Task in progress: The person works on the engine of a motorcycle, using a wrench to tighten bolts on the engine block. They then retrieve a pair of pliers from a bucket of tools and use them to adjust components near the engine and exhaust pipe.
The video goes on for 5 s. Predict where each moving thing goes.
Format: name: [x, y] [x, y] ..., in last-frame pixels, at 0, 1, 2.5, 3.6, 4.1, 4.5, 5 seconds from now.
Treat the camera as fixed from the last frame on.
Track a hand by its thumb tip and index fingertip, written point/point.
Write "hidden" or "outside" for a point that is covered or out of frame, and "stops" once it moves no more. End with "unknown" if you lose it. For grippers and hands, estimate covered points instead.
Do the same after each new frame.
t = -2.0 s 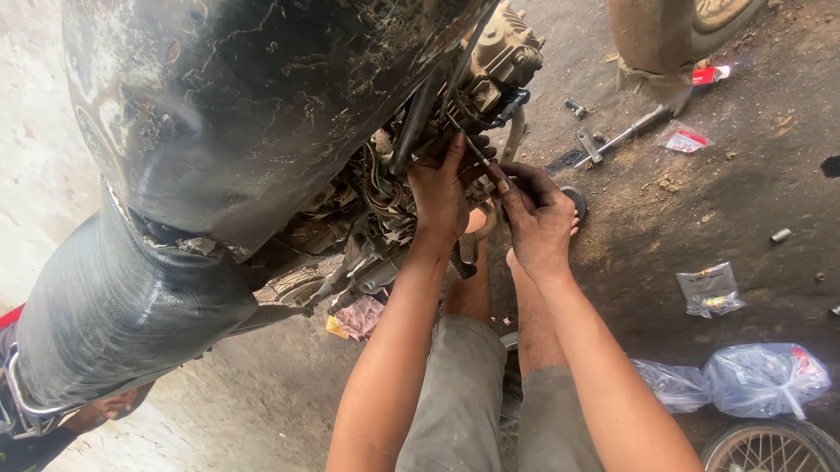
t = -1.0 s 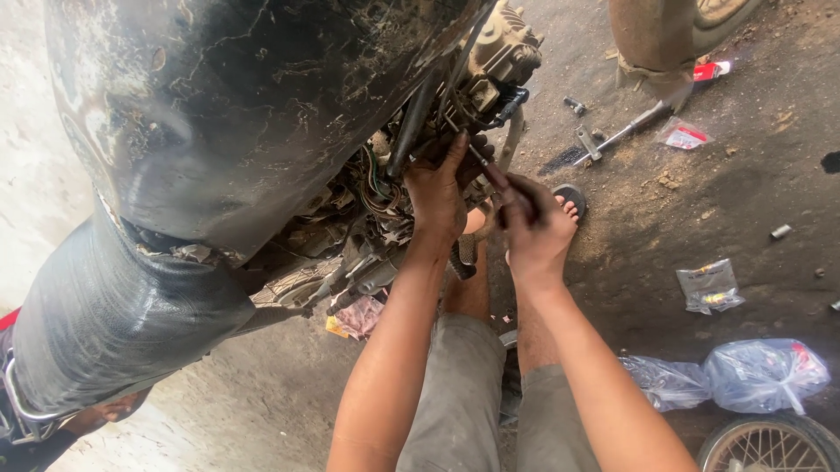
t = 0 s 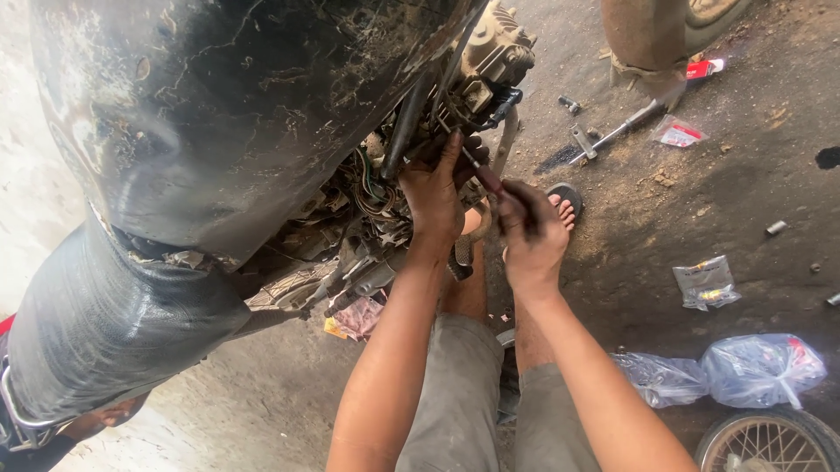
right hand: [505, 197]/[508, 184] [542, 189]/[505, 191] [510, 180]/[510, 166] [480, 192]/[485, 159] [476, 185]/[487, 195] [471, 185]/[485, 199] [479, 187]/[490, 200]

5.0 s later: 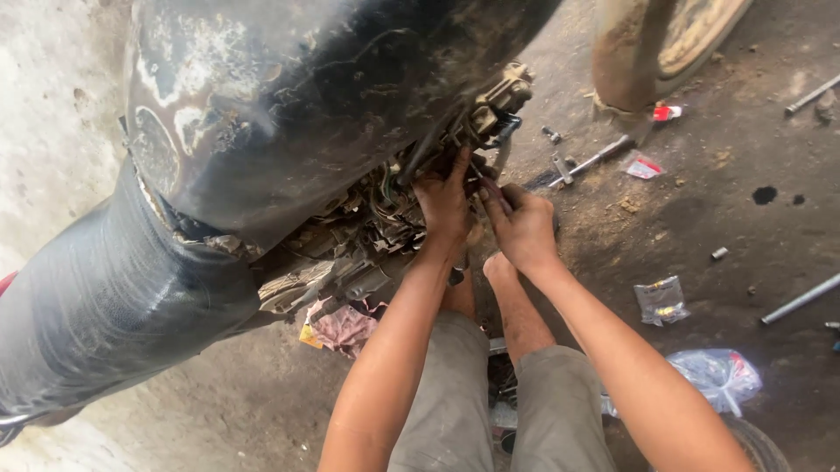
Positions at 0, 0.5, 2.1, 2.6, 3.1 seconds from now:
screwdriver with dark red handle: [486, 186] [490, 192] [532, 296] [493, 184] [492, 177]
left hand: [468, 148]/[454, 148] [461, 152]/[455, 154] [410, 388]/[413, 382] unknown
right hand: [487, 196]/[494, 208] [485, 203]/[483, 194] [505, 292]/[524, 287] [492, 182]/[488, 154] [485, 172]/[471, 164]

